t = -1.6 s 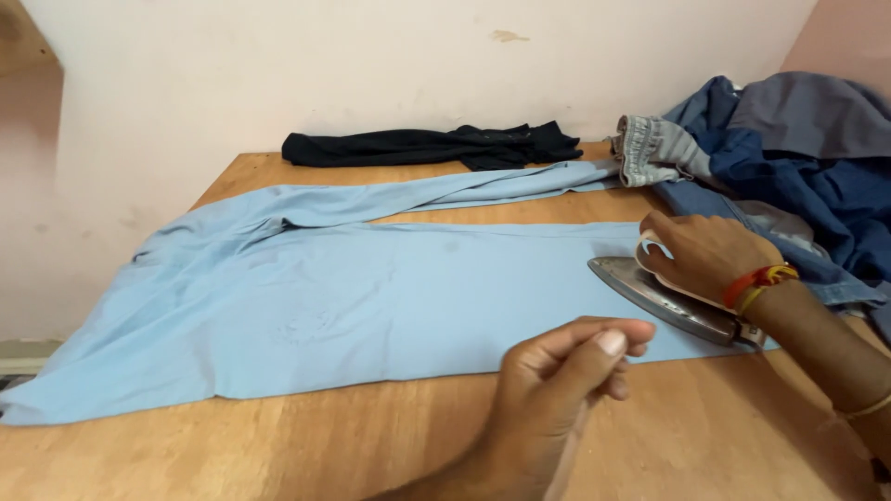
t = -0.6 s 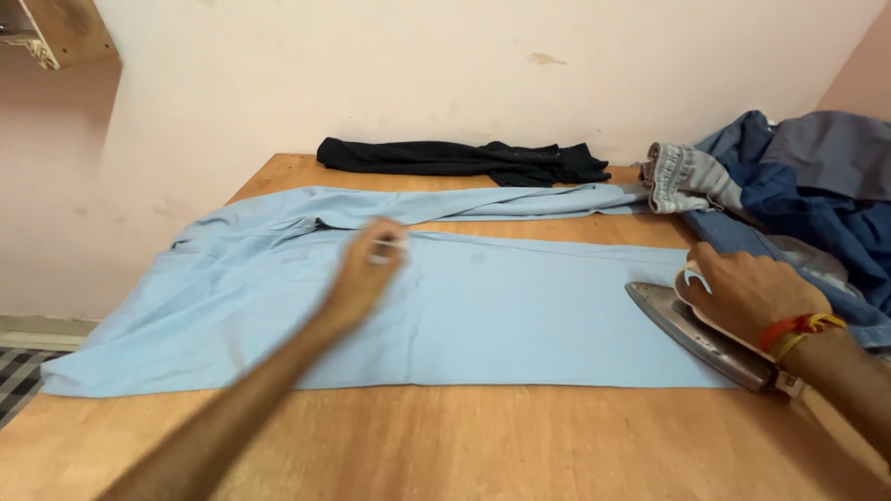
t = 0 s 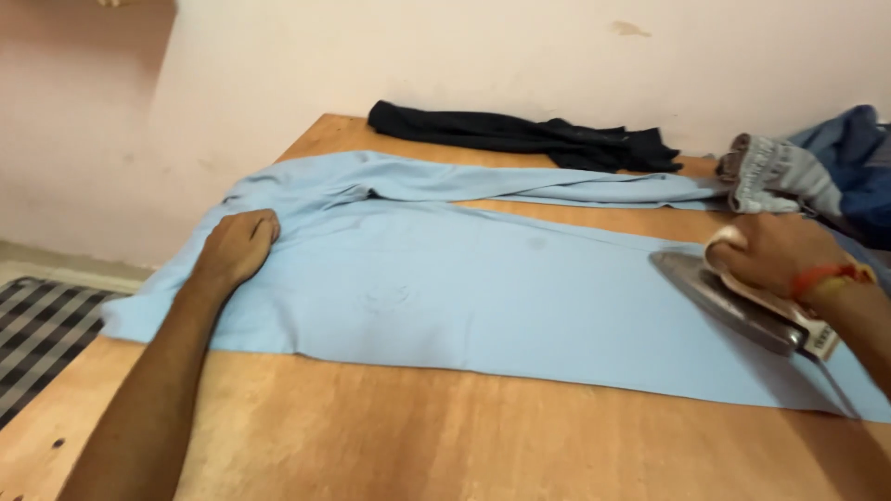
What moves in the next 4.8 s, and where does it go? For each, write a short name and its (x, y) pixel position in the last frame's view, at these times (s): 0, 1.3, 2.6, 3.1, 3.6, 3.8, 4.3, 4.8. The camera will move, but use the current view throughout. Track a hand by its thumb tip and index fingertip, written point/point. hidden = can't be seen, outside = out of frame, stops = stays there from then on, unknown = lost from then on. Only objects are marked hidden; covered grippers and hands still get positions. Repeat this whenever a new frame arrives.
metal clothes iron with white handle: (735, 303) (411, 332) (370, 242) (469, 309) (748, 297) (664, 330) (315, 322) (624, 338)
light blue trousers: (448, 276) (431, 277) (434, 281) (430, 286) (428, 278) (428, 279) (426, 280) (431, 287)
left hand: (269, 223)/(267, 239) (267, 239)/(246, 254) (270, 240)/(256, 250) (271, 242)/(259, 249) (272, 243)/(261, 249) (272, 245)/(260, 249) (269, 246)/(258, 250) (273, 247)/(258, 256)
right hand: (711, 254)/(729, 256) (387, 295)/(412, 284) (343, 203)/(364, 206) (453, 276)/(466, 261) (720, 256)/(727, 258) (644, 293)/(653, 273) (280, 280)/(306, 274) (607, 317)/(608, 289)

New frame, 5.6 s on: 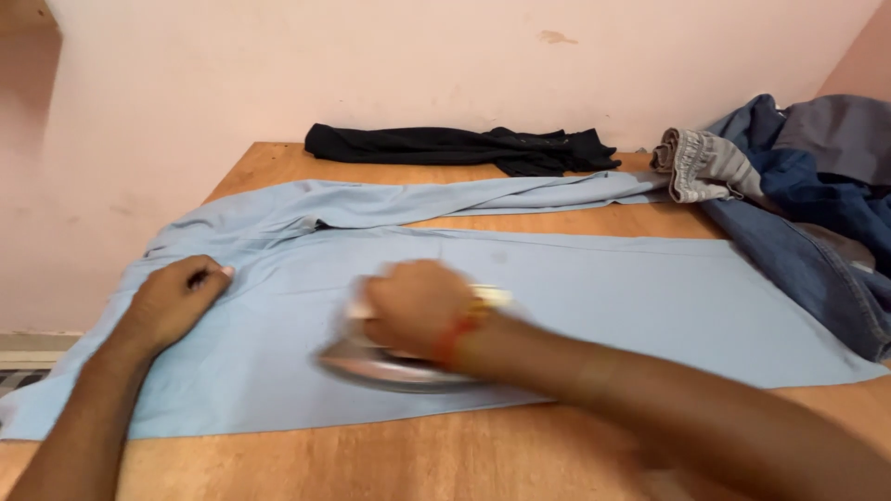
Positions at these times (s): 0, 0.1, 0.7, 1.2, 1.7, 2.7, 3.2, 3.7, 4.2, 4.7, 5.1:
metal clothes iron with white handle: (398, 362) (310, 357) (582, 384) (763, 363) (311, 402) (753, 362) (340, 314) (515, 310) (751, 305) (402, 274) (361, 258)
light blue trousers: (408, 309) (409, 307) (397, 309) (400, 306) (399, 308) (396, 308) (413, 308) (389, 311) (395, 306) stops
left hand: (228, 276)/(218, 289) (223, 273)/(217, 287) (208, 273)/(208, 288) (233, 275)/(221, 279) (226, 280)/(215, 284) (224, 278)/(211, 286) (214, 272)/(220, 283) (197, 278)/(202, 287) (218, 270)/(210, 279) stops
right hand: (373, 324)/(395, 309) (282, 313)/(299, 301) (562, 361)/(559, 326) (744, 336)/(744, 309) (273, 366)/(304, 353) (734, 324)/(740, 302) (314, 273)/(336, 269) (497, 277)/(505, 264) (733, 275)/(743, 263) (382, 234)/(396, 230) (334, 223)/(351, 217)

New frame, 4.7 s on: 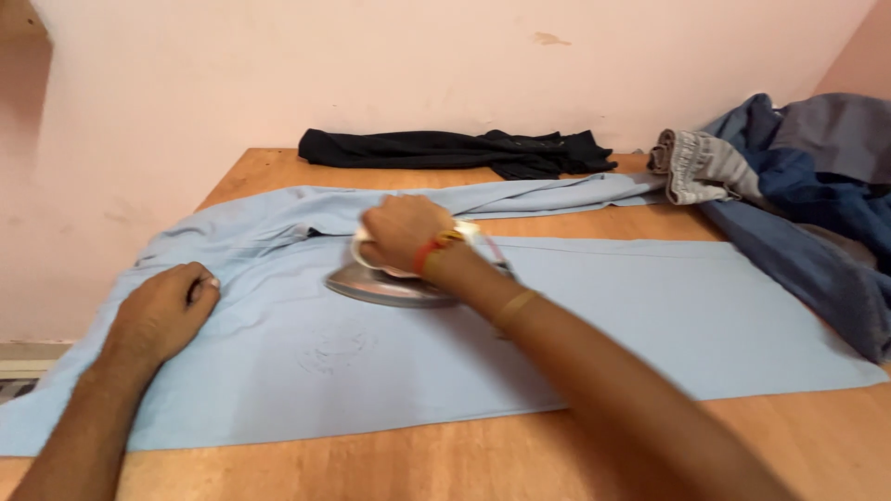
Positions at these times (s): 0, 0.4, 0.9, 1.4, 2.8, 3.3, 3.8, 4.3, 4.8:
metal clothes iron with white handle: (393, 281) (352, 265) (694, 282) (572, 302) (414, 278) (394, 380) (527, 280) (446, 368) (396, 279)
left hand: (215, 284)/(201, 293) (209, 284)/(199, 290) (211, 287)/(202, 293) (215, 282)/(203, 287) (210, 285)/(194, 299) (200, 278)/(190, 292) (204, 278)/(196, 292) (196, 277)/(188, 294) (229, 280)/(220, 296)
right hand: (373, 242)/(387, 237) (324, 230)/(342, 224) (672, 247)/(676, 236) (558, 270)/(557, 249) (388, 232)/(408, 233) (366, 350)/(387, 324) (512, 237)/(530, 237) (423, 324)/(446, 312) (371, 234)/(390, 238)

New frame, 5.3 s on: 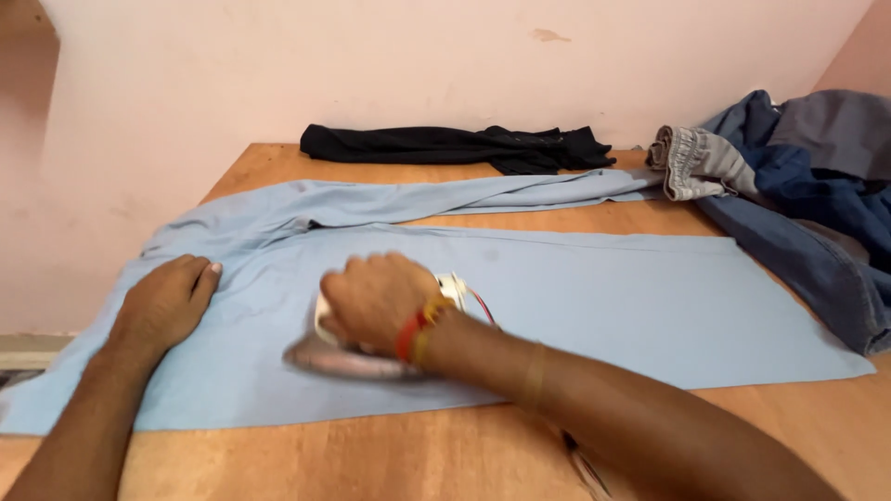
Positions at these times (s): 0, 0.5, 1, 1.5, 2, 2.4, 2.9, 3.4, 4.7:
metal clothes iron with white handle: (362, 354) (355, 274) (357, 326) (576, 289) (428, 319) (557, 333) (713, 322) (699, 282) (605, 308)
light blue trousers: (398, 305) (403, 308) (402, 304) (401, 308) (400, 312) (400, 312) (400, 312) (394, 320) (371, 304)
left hand: (219, 270)/(212, 282) (224, 274)/(217, 288) (221, 269)/(214, 285) (225, 274)/(217, 291) (246, 281)/(245, 274) (398, 339)/(412, 330) (476, 334)/(500, 316) (259, 298)/(251, 266) (246, 281)/(236, 248)
right hand: (334, 312)/(357, 298) (326, 229)/(345, 232) (329, 293)/(350, 279) (552, 245)/(570, 245) (406, 275)/(428, 273) (530, 289)/(547, 284) (698, 273)/(720, 279) (687, 238)/(704, 242) (588, 264)/(606, 261)

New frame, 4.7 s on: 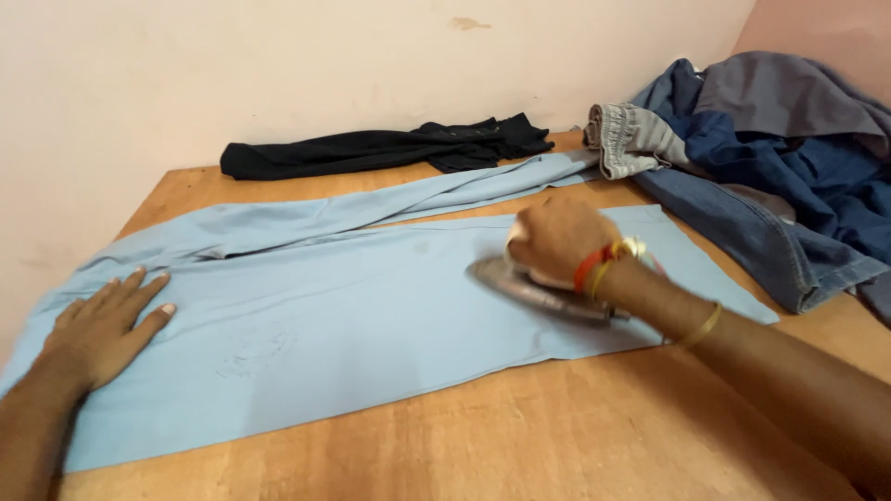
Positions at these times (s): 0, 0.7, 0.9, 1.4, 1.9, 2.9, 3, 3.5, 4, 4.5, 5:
metal clothes iron with white handle: (543, 288) (506, 258) (471, 305) (568, 287) (616, 338) (642, 309) (625, 276) (523, 346) (498, 267) (414, 370) (365, 311)
left hand: (172, 315)/(158, 281) (174, 310)/(162, 278) (174, 311)/(161, 280) (172, 316)/(160, 285) (167, 307)/(146, 302) (176, 324)/(154, 294) (177, 325)/(154, 297) (172, 336)/(153, 307) (174, 331)/(157, 299) stops
right hand: (520, 246)/(539, 241) (483, 219)/(504, 218) (447, 265)/(466, 259) (545, 252)/(555, 239) (596, 306)/(602, 286) (622, 284)/(623, 262) (609, 247)/(617, 233) (503, 310)/(514, 289) (477, 222)/(495, 220) (389, 339)/(393, 316) (336, 258)/(350, 256)

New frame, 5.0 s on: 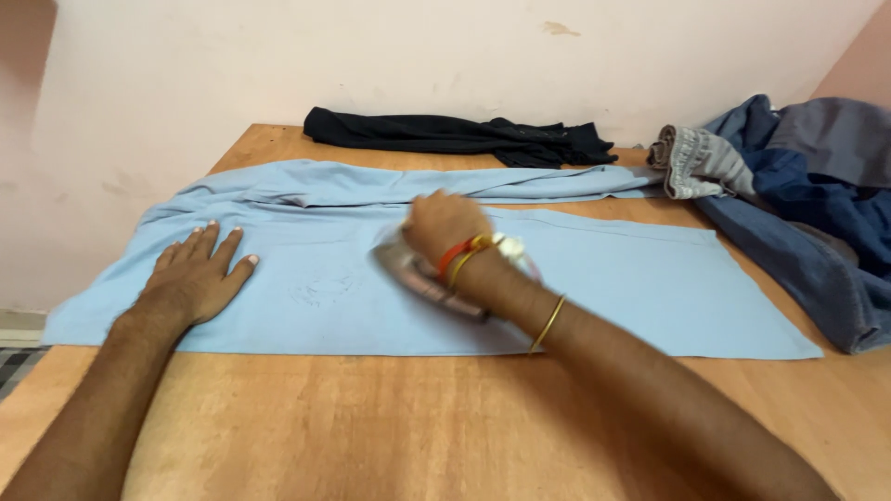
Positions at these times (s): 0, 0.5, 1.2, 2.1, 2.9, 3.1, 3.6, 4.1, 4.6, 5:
metal clothes iron with white handle: (434, 278) (364, 252) (366, 323) (292, 296) (659, 302) (499, 293) (266, 345) (664, 306) (547, 333) (298, 343)
light blue trousers: (380, 266) (385, 265) (371, 257) (358, 259) (373, 274) (376, 272) (381, 267) (372, 274) stops
left hand: (252, 262)/(236, 231) (253, 261)/(237, 230) (137, 261)/(112, 247) (96, 279)/(86, 311) (93, 285)/(93, 328) (94, 285)/(87, 327) (98, 284)/(85, 310) (95, 283)/(86, 311) (100, 285)/(91, 308) (91, 293)/(87, 318)
right hand: (418, 224)/(428, 225) (349, 210)/(360, 211) (339, 284)/(357, 270) (263, 259)/(276, 250) (641, 266)/(647, 247) (491, 261)/(500, 257) (233, 305)/(252, 293) (648, 272)/(648, 253) (530, 298)/(538, 283) (267, 300)/(277, 293)

